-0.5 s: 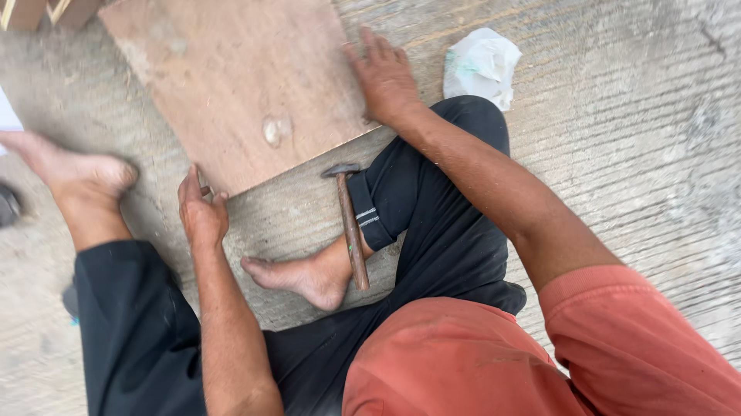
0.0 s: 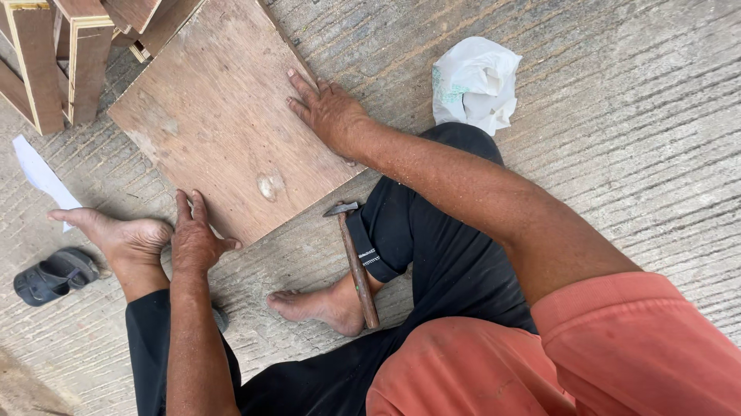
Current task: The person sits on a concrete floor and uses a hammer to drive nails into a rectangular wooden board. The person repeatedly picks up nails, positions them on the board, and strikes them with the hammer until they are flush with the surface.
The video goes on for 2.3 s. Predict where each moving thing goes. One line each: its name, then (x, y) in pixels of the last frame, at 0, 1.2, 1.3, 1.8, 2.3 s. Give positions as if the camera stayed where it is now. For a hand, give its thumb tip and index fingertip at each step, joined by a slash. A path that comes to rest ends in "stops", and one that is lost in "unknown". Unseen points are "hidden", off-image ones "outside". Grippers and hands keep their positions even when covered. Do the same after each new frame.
square plywood board: (232, 120) (239, 116) (243, 118) (252, 123) (259, 128)
left hand: (241, 250)/(192, 188) (243, 236)/(198, 177) (244, 235)/(199, 175) (261, 199)/(191, 172) (260, 202)/(221, 125)
right hand: (356, 154)/(292, 103) (360, 144)/(297, 84) (365, 142)/(303, 84) (353, 131)/(300, 68) (345, 136)/(264, 110)

